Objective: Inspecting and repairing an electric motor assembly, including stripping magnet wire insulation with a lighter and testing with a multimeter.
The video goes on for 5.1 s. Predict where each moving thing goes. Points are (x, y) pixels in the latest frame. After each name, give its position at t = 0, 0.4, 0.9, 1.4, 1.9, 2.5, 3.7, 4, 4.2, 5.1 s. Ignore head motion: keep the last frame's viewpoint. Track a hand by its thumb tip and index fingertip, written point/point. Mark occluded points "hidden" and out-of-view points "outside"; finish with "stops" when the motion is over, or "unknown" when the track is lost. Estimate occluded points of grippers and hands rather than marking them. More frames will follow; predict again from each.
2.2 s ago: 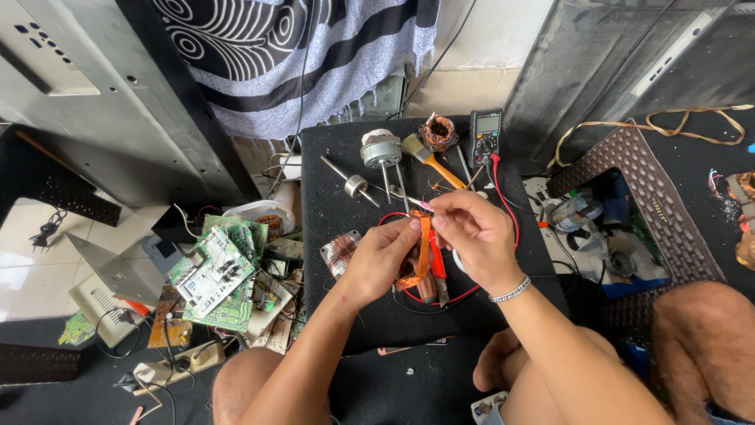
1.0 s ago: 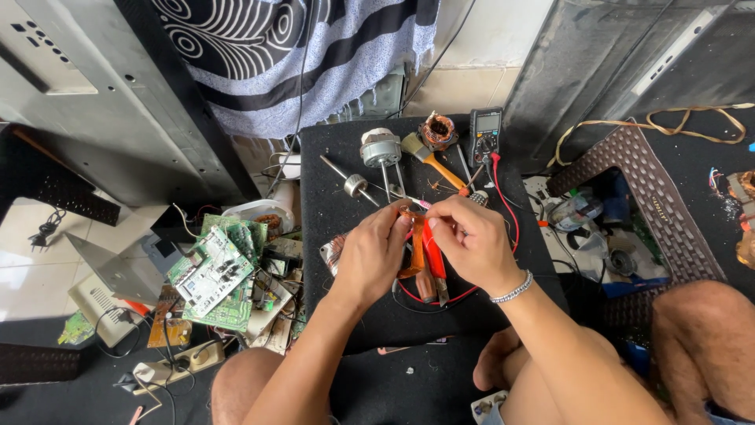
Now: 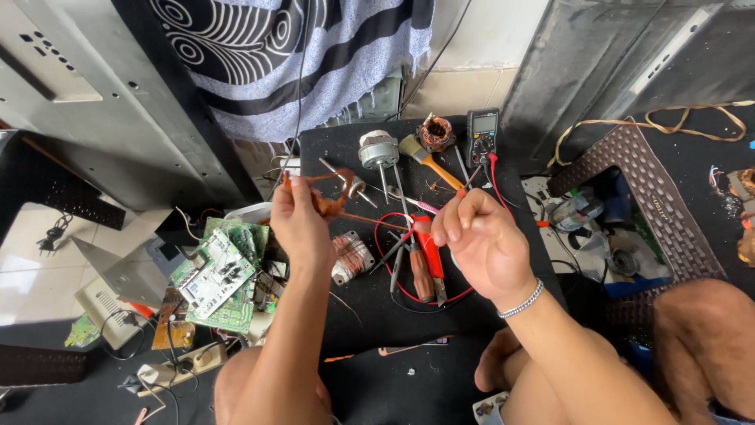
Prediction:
copper wire coil: (321, 195) (357, 190) (379, 213) (393, 206) (379, 235) (368, 226) (376, 233) (377, 232) (378, 232) (385, 236)
left hand: (294, 180)/(308, 184) (342, 174)/(345, 174) (375, 197)/(367, 191) (389, 203)/(394, 202) (351, 196)/(368, 216) (359, 198)/(355, 206) (370, 209)/(367, 214) (369, 209)/(366, 214) (369, 209)/(366, 214) (398, 236)/(387, 234)
right hand: (468, 226)/(469, 231) (434, 218)/(436, 213) (420, 219)/(406, 219) (442, 217)/(427, 215) (517, 182)/(514, 183) (510, 198)/(490, 198) (430, 215)/(432, 214) (434, 218)/(434, 217) (431, 219)/(432, 219) (426, 230)/(412, 227)

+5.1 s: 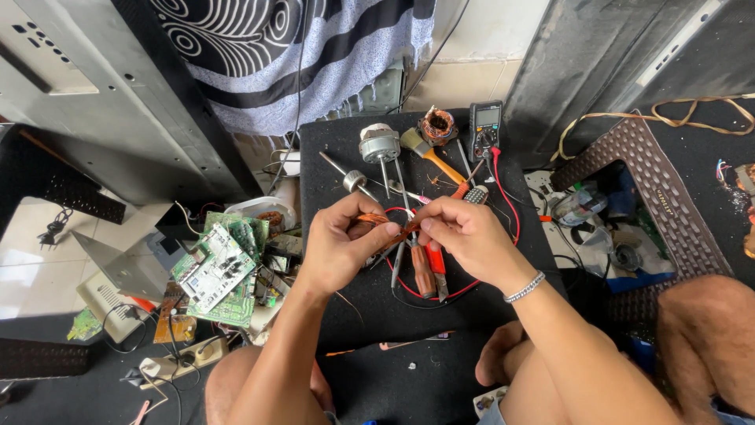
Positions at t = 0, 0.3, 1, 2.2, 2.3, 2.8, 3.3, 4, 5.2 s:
copper wire coil: (386, 229) (386, 228) (385, 226) (382, 224) (376, 224) (340, 216) (363, 228) (374, 228) (351, 198)
left hand: (399, 229)/(388, 227) (398, 232)/(387, 229) (396, 227)/(384, 227) (400, 231)/(388, 230) (391, 230)/(381, 228) (357, 210)/(347, 203) (356, 222)/(350, 219) (354, 198)/(358, 218) (368, 221)/(351, 199)
right hand: (428, 223)/(413, 220) (427, 226)/(412, 221) (426, 228)/(419, 222) (427, 222)/(421, 219) (438, 216)/(434, 221) (544, 181)/(549, 160) (634, 143)/(656, 138) (427, 218)/(406, 206) (479, 174)/(465, 177)

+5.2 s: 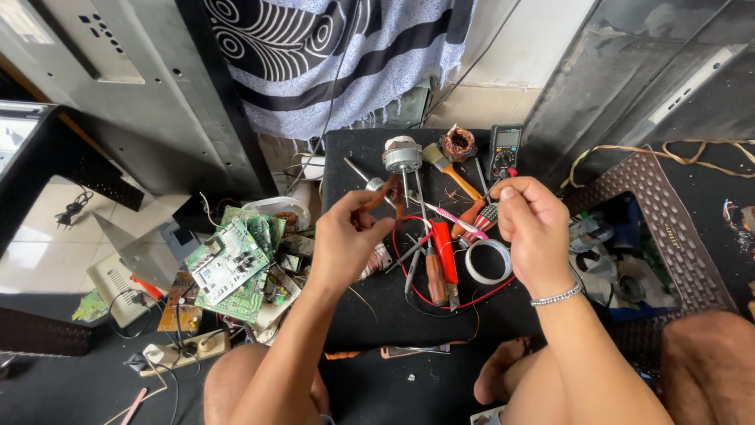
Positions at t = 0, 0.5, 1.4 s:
copper wire coil: (380, 203) (332, 165) (414, 179)
left hand: (395, 226)/(379, 204) (333, 181)/(323, 164) (406, 212)/(400, 189)
right hand: (507, 191)/(493, 193) (500, 208)/(489, 209) (436, 226)/(428, 230)

